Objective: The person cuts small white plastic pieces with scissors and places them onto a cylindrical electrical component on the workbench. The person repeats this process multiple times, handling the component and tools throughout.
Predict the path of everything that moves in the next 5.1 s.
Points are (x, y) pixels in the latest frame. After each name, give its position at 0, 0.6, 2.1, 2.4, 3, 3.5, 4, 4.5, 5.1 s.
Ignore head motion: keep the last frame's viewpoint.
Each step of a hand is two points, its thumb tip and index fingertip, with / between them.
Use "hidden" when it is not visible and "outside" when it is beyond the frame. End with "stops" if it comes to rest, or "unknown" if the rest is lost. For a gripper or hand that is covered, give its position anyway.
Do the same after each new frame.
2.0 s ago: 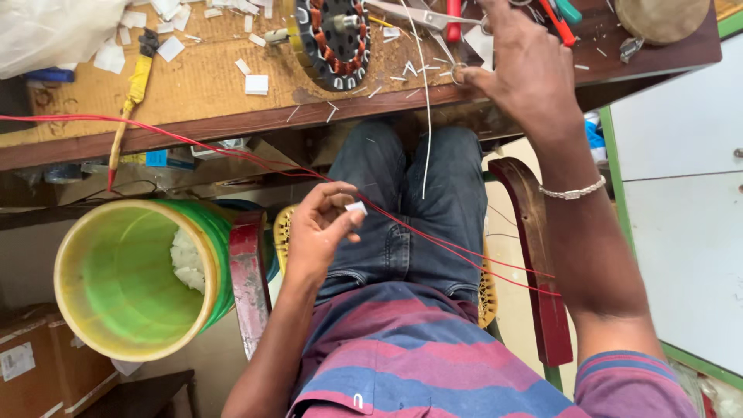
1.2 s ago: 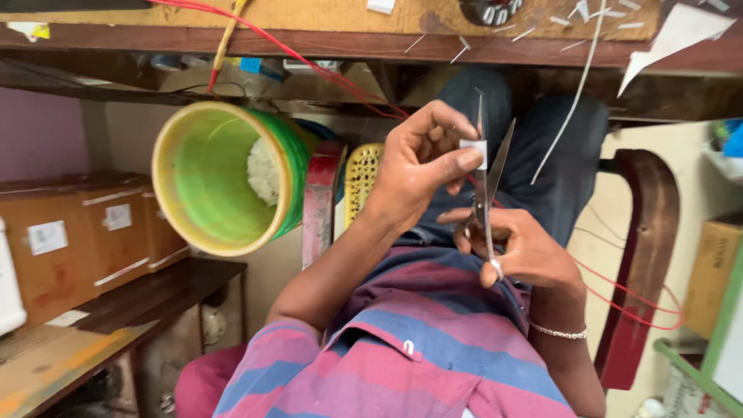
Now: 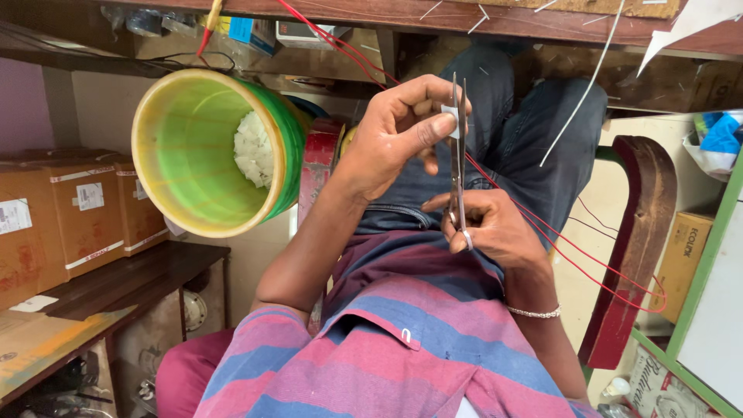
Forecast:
metal scissors: (457, 174) (459, 176) (585, 156) (576, 170) (572, 149) (454, 192) (451, 179) (448, 175) (445, 175)
small white plastic piece: (450, 120) (445, 134) (487, 206) (494, 182) (474, 170) (441, 130) (428, 124) (424, 121) (417, 128)
left hand: (451, 121)/(461, 110) (443, 125)/(455, 118) (493, 222)/(533, 172) (495, 196)/(499, 182) (472, 177)/(479, 162) (434, 132)/(439, 85) (424, 121)/(438, 107) (421, 119)/(435, 106) (411, 117)/(423, 109)
right hand: (446, 249)/(430, 213) (448, 251)/(433, 212) (499, 211)/(498, 184) (495, 191)/(510, 165) (478, 183)/(483, 157) (464, 281)/(413, 223) (465, 266)/(424, 220) (457, 263)/(423, 217) (449, 251)/(438, 226)

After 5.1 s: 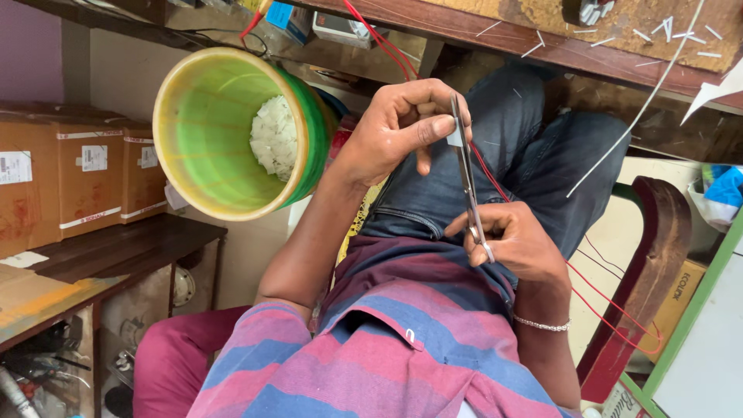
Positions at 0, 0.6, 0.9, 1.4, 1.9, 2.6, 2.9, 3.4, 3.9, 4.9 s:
metal scissors: (468, 186) (572, 189) (620, 175) (601, 138) (478, 178) (475, 172) (475, 169) (472, 168) (489, 178) outside
small white plastic piece: (455, 135) (460, 127) (501, 160) (493, 155) (475, 125) (472, 118) (471, 120) (466, 118) (463, 114) (536, 149)
left hand: (452, 124)/(463, 117) (449, 118)/(456, 115) (487, 155)/(491, 146) (486, 151)/(493, 141) (470, 120)/(474, 114) (468, 111)/(470, 102) (466, 111)/(468, 105) (467, 108)/(467, 107) (463, 99)/(466, 102) (521, 152)/(520, 140)
right hand: (464, 261)/(453, 235) (499, 240)/(494, 212) (503, 169)/(536, 147) (510, 186)/(520, 150) (464, 262)/(443, 204) (460, 254)/(441, 201) (455, 251)/(442, 201) (450, 244)/(442, 202) (459, 238)/(462, 216) (715, 90)/(721, 61)

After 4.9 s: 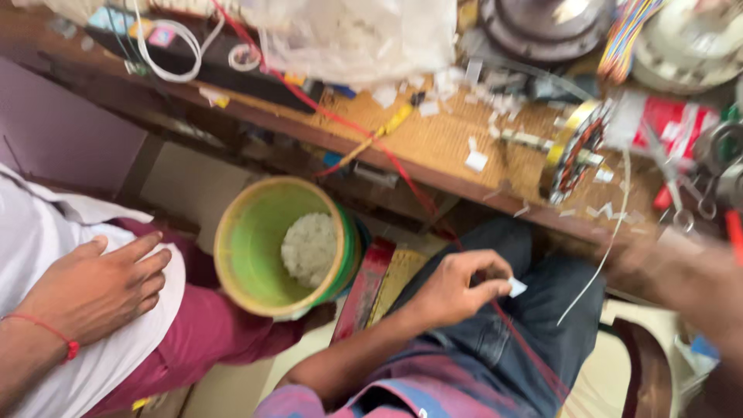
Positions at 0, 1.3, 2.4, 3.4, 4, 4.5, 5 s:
small white plastic piece: (517, 287) (515, 298) (561, 245) (534, 179) (540, 183) hidden hidden
cylindrical copper-wound stator with shaft: (574, 152) (574, 152) (574, 152) (528, 167) (538, 163) (525, 175) (540, 169)
left hand: (507, 288)/(505, 279) (512, 307)/(512, 293) (523, 239)/(504, 218) (528, 205)/(516, 158) (528, 208)/(519, 163) (524, 196)/(511, 155) (451, 178)/(453, 162)
right hand: (629, 261)/(627, 244) (521, 303)/(525, 301) (559, 250)/(571, 257) (534, 182)/(543, 173) (543, 178)/(546, 174) (538, 173)/(542, 168) (580, 206)/(578, 200)

